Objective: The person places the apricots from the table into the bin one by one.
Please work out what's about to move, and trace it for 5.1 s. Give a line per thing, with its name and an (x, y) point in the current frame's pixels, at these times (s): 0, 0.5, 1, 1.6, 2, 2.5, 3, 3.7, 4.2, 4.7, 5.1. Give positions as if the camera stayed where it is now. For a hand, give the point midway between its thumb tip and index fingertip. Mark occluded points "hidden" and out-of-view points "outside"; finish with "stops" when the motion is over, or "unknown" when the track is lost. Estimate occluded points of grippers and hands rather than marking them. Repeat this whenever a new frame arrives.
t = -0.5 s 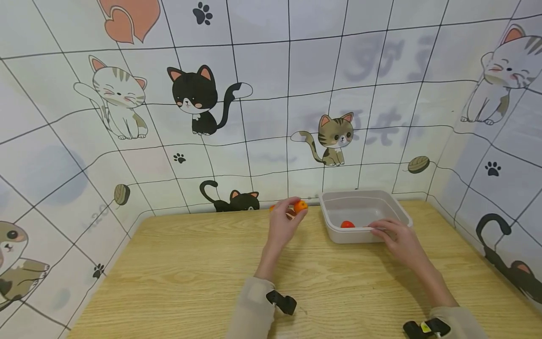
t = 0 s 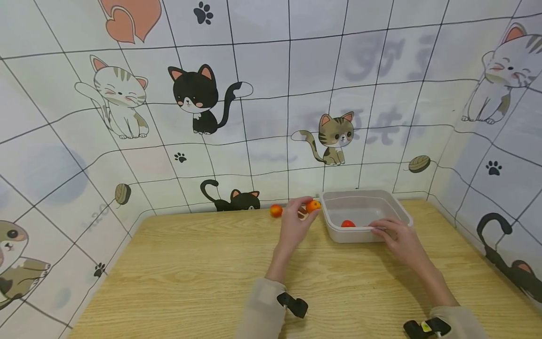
orange apricot: (313, 206) (329, 208) (339, 212) (344, 207) stops
left hand: (320, 205) (334, 208) (340, 209) (337, 206) (332, 205) (318, 202) (303, 201) (289, 203) (287, 208) stops

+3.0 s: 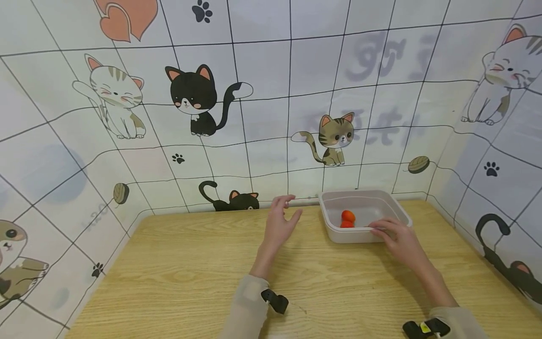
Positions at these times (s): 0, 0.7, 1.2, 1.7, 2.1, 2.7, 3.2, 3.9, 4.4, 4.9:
orange apricot: (275, 211) (275, 211) (277, 211) (277, 215) (278, 214) (286, 208) (299, 204) (319, 207) (331, 213) (333, 214)
left hand: (302, 204) (288, 205) (286, 210) (284, 215) (286, 213) (294, 207) (306, 204) (325, 206) (338, 213) (338, 211)

